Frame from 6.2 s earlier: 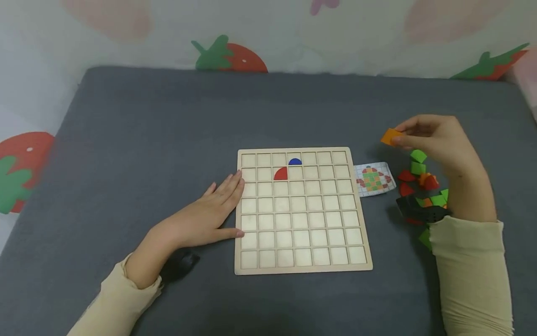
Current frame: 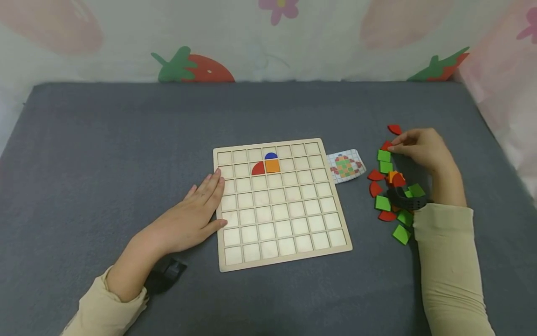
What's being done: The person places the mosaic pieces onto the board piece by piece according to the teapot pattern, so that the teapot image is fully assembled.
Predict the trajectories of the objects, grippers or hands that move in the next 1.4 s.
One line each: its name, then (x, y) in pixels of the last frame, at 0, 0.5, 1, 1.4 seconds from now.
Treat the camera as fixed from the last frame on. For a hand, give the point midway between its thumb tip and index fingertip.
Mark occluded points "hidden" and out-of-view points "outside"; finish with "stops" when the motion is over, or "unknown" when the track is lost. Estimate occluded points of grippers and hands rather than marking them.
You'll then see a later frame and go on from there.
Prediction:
red quarter-circle tile: (387, 147) (386, 145) (378, 139) (362, 141)
right hand: (378, 149) (379, 145) (370, 141) (351, 141)

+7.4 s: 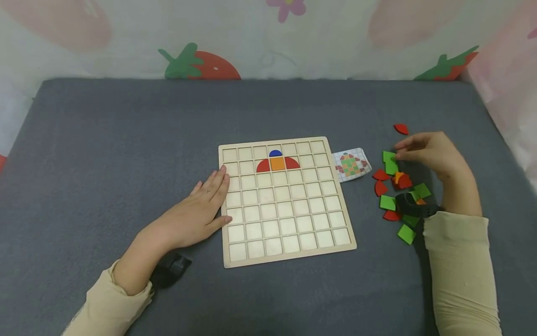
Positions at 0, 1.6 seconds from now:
green square tile: (389, 157) (370, 147)
right hand: (381, 152) (362, 147)

